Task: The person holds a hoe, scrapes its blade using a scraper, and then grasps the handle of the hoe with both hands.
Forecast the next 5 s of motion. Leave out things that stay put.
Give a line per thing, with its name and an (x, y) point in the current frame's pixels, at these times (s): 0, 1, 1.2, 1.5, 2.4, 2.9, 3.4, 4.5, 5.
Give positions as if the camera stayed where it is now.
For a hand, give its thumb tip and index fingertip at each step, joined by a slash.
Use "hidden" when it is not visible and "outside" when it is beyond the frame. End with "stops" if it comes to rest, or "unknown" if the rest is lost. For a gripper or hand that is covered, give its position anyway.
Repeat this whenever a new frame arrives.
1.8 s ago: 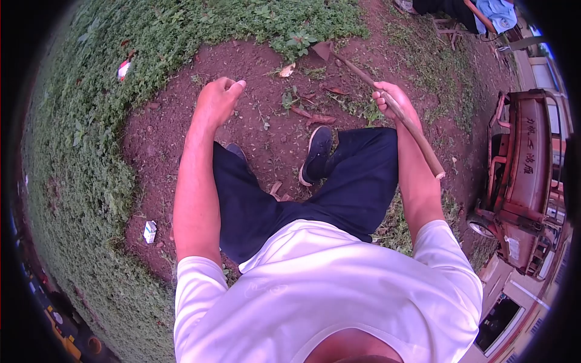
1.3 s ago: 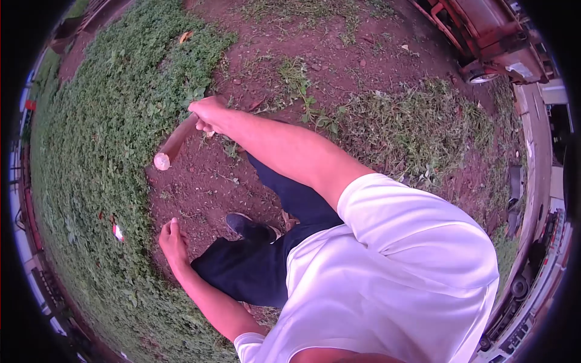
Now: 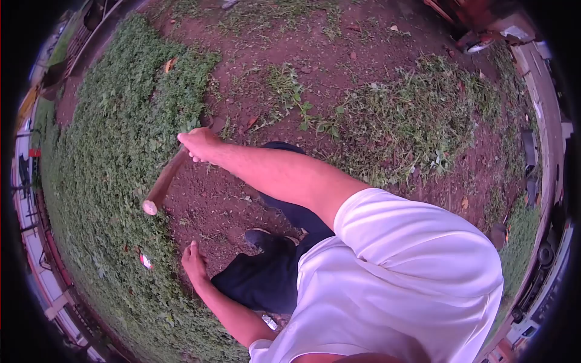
wooden-handled hoe: (177, 162) (186, 154) (183, 158) (186, 161) (187, 159) (189, 158) (193, 153) (188, 151) (189, 145)
left hand: (193, 241)/(199, 246) (184, 258)/(191, 261) stops
right hand: (182, 136)/(189, 150) (176, 142)/(181, 151) (178, 140)/(183, 151) (180, 143)/(185, 152) (179, 144)/(184, 154) stops

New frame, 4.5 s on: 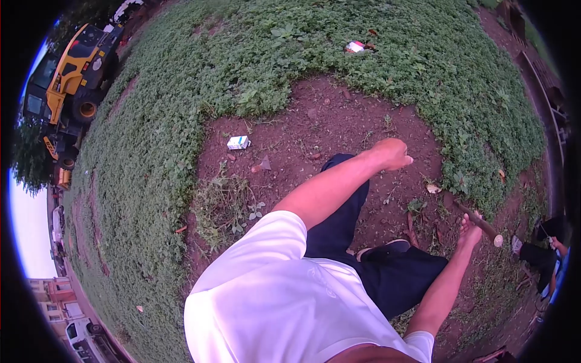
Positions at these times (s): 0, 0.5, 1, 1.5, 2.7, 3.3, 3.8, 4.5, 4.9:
wooden-handled hoe: (476, 220) (478, 224) (477, 224) (478, 224) (477, 226) (476, 227) (468, 227) (444, 225) (460, 209)
left hand: (412, 161)/(399, 160) (415, 149)/(399, 151) (467, 221)/(441, 215) outside/(440, 343) unknown
right hand: (481, 215)/(475, 211) (482, 217)/(476, 214) (478, 217)/(474, 215) (479, 220)/(473, 217) (479, 221)/(473, 220) (476, 221)/(473, 218) (467, 222)/(463, 222) (440, 219)/(429, 219) (463, 207)/(454, 208)

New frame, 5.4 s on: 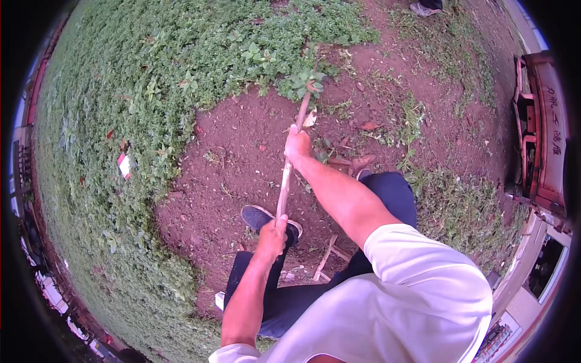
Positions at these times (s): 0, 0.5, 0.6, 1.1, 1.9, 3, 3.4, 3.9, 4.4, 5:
wooden-handled hoe: (296, 136) (313, 159) (325, 148) (332, 122) (325, 133) (324, 142) (293, 172) (315, 192) (325, 210) (334, 230)
left hand: (286, 216)/(285, 230) (308, 252)/(306, 260) (315, 237)/(312, 245) (332, 208)/(331, 220) (333, 223)/(334, 235) (326, 237)/(327, 248) (306, 266)/(311, 277) (329, 281)/(333, 291) (335, 297)/(338, 305) (351, 303)/(349, 309)
right hand: (293, 127)/(292, 139) (311, 156)/(305, 170) (324, 141)/(316, 154) (329, 120)/(325, 135) (323, 131)/(319, 147) (322, 133)/(314, 151) (290, 172)/(291, 188) (312, 188)/(312, 203) (320, 202)/(318, 217) (324, 216)/(324, 228)

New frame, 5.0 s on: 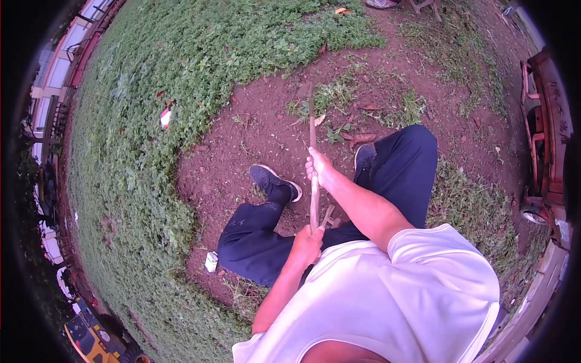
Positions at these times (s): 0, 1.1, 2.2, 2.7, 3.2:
wooden-handled hoe: (313, 147) (309, 41) (324, 112) (319, 52) (331, 88)
left hand: (321, 226)/(319, 236) (314, 88)/(316, 99) (330, 180)/(334, 194) (327, 102)/(329, 114) (335, 147)/(338, 161)
right hand: (311, 147)/(310, 159) (309, 40)/(307, 51) (321, 116)/(328, 126) (319, 53)/(321, 65) (330, 89)/(334, 102)

